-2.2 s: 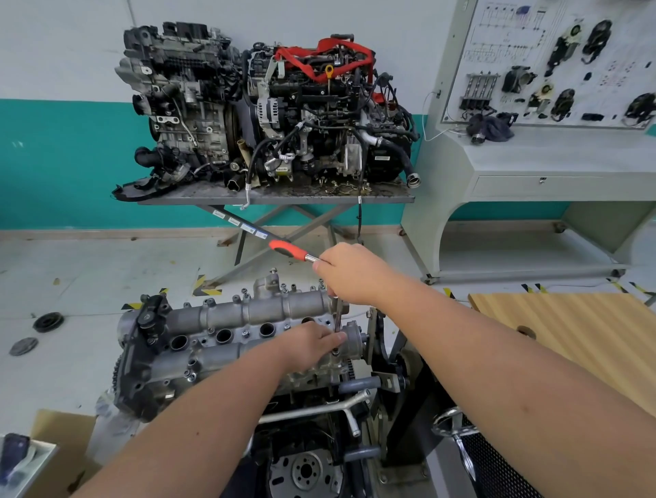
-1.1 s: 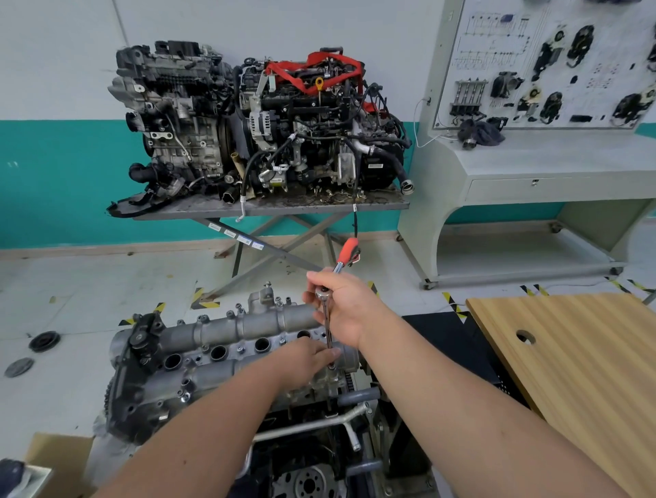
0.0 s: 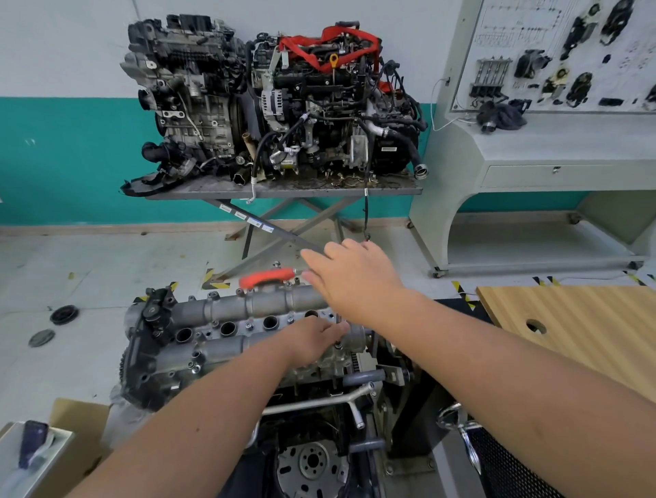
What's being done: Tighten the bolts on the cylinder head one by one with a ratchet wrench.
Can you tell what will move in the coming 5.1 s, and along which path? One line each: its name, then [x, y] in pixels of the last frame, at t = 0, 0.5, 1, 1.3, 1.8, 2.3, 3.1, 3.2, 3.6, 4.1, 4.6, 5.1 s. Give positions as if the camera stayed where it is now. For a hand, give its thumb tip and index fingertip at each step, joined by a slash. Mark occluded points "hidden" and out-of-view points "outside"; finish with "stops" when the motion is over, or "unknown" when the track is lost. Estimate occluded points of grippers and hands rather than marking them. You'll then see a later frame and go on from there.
red-handled ratchet wrench with extension: [299, 274] [368, 256] [344, 300] [301, 288] [335, 255] [373, 270] [312, 292] [305, 275] [343, 257] [330, 301] [301, 269] [375, 265]
left hand: [346, 323]/[332, 341] [345, 323]/[330, 345] [335, 336]/[325, 346] [340, 327]/[333, 338] [344, 325]/[329, 345] [344, 324]/[331, 344] [346, 324]/[330, 344] [347, 324]/[329, 346] [346, 326]/[334, 345] [333, 328]/[338, 335] [347, 325]/[332, 345] [345, 326]/[333, 343]
right hand: [305, 266]/[311, 254] [333, 251]/[346, 256] [328, 273]/[316, 253] [305, 285]/[296, 253] [323, 255]/[319, 259] [344, 252]/[335, 238] [318, 282]/[305, 260] [314, 269]/[313, 267] [325, 256]/[327, 256] [325, 279]/[308, 267] [310, 264]/[308, 264] [335, 250]/[346, 254]

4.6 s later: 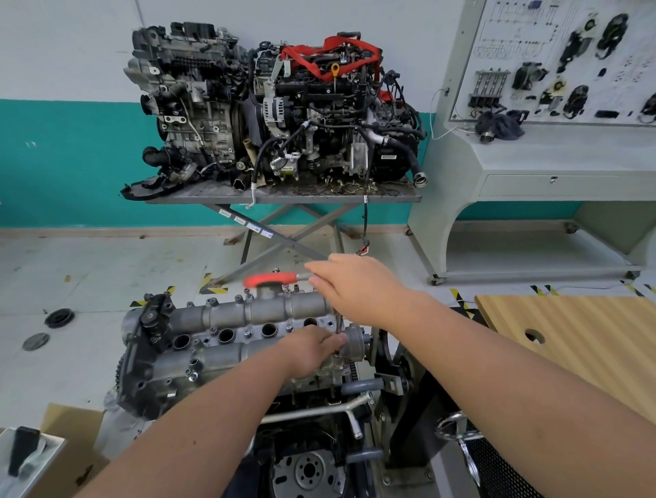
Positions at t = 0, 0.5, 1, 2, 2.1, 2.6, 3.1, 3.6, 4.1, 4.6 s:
red-handled ratchet wrench with extension: [301, 277] [375, 273] [310, 303] [334, 261] [335, 261] [299, 284] [302, 274] [299, 279] [295, 288] [302, 292]
right hand: [310, 272]/[309, 272] [336, 258]/[346, 263] [320, 292]/[308, 269] [325, 268]/[321, 258] [326, 267]/[321, 262] [294, 284]/[318, 293] [295, 274]/[321, 282] [293, 279]/[324, 287] [293, 283]/[320, 291] [323, 279]/[314, 289]

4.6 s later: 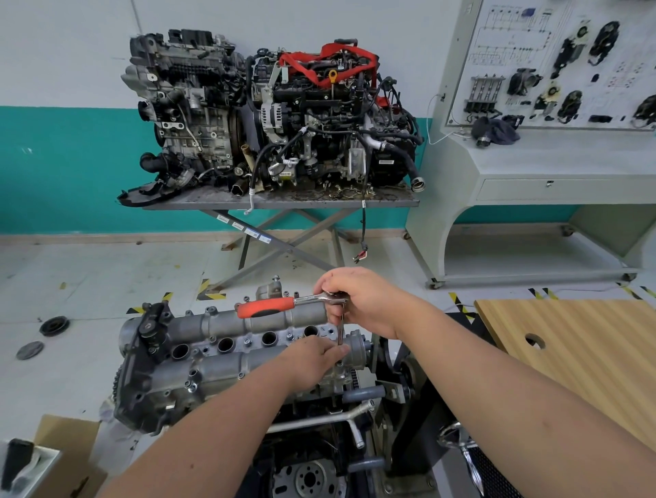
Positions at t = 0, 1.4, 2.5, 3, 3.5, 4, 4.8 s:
red-handled ratchet wrench with extension: [302, 301] [345, 277] [363, 273] [304, 320] [336, 276] [320, 328] [312, 276]
left hand: [349, 344]/[330, 366] [347, 345]/[329, 366] [345, 344]/[330, 366] [339, 346]/[337, 359] [344, 344]/[332, 367] [327, 343]/[340, 345] [346, 344]/[333, 367]
right hand: [325, 288]/[316, 298] [331, 290]/[347, 276] [339, 282]/[336, 276] [322, 309]/[302, 289] [322, 279]/[326, 281] [335, 312]/[305, 296] [333, 271]/[317, 285]

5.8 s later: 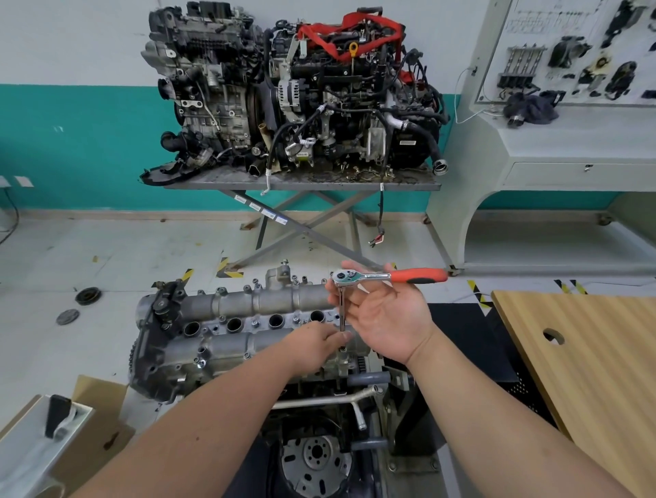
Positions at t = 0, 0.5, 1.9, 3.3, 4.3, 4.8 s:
red-handled ratchet wrench with extension: [380, 276] [300, 283] [333, 316] [323, 309] [338, 255] [379, 314]
left hand: [350, 332]/[330, 351] [350, 331]/[334, 351] [350, 333]/[335, 354] [347, 330]/[341, 340] [364, 258]/[342, 278] [384, 298]/[361, 298]
right hand: [377, 263]/[338, 265] [305, 270]/[315, 252] [326, 295]/[322, 264] [327, 297]/[297, 267] [313, 284]/[317, 274] [344, 300]/[336, 290]

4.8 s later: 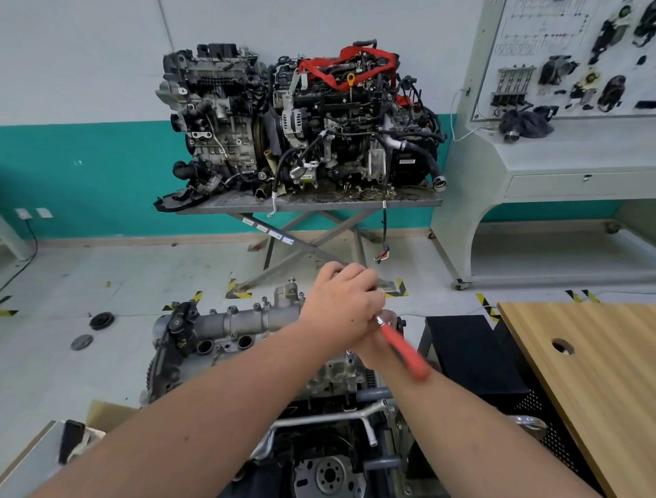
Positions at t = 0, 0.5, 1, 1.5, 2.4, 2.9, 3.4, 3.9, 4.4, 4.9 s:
red-handled ratchet wrench with extension: [382, 325] [327, 315] [346, 278] [398, 289] [336, 272] [396, 292] [327, 314] [349, 274] [395, 308] [341, 319]
left hand: [386, 310]/[365, 310] [344, 278]/[364, 279] [357, 283]/[359, 288] [405, 290]/[378, 295] [352, 275]/[361, 284] [386, 293]/[369, 294] [344, 276]/[365, 271] [359, 277]/[361, 287] [386, 302]/[367, 302] [351, 278]/[359, 260]
right hand: [350, 314]/[341, 304] [331, 314]/[323, 320] [334, 322]/[334, 346] [341, 343]/[357, 353] [347, 345]/[353, 352] [340, 343]/[352, 352] [346, 346]/[343, 351] [337, 344]/[348, 350] [340, 345]/[350, 354] [347, 343]/[346, 345]

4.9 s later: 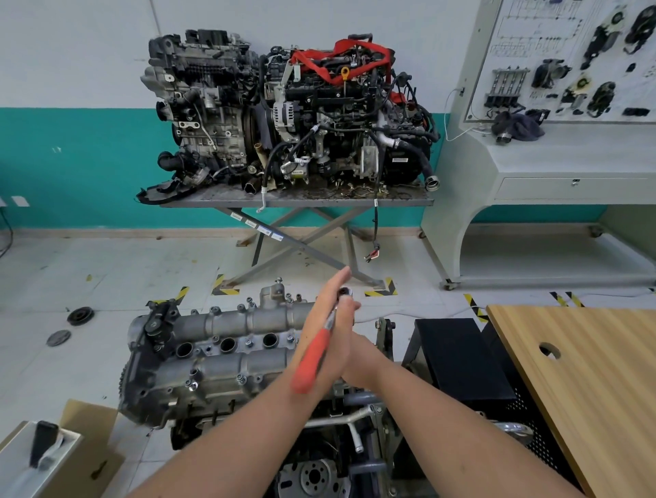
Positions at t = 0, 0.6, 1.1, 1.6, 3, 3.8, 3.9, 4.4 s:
red-handled ratchet wrench with extension: [329, 324] [343, 276] [374, 314] [304, 303] [334, 328] [319, 279] [332, 278] [380, 302]
left hand: [340, 283]/[349, 263] [351, 279]/[349, 292] [372, 307]/[349, 307] [331, 270]/[359, 285] [355, 309]/[348, 275] [333, 263]/[333, 279] [349, 271]/[343, 283] [382, 300]/[359, 302]
right hand: [335, 348]/[333, 349] [323, 352]/[336, 358] [326, 353]/[334, 359] [333, 356]/[339, 360] [328, 354]/[334, 363] [321, 354]/[336, 359] stops

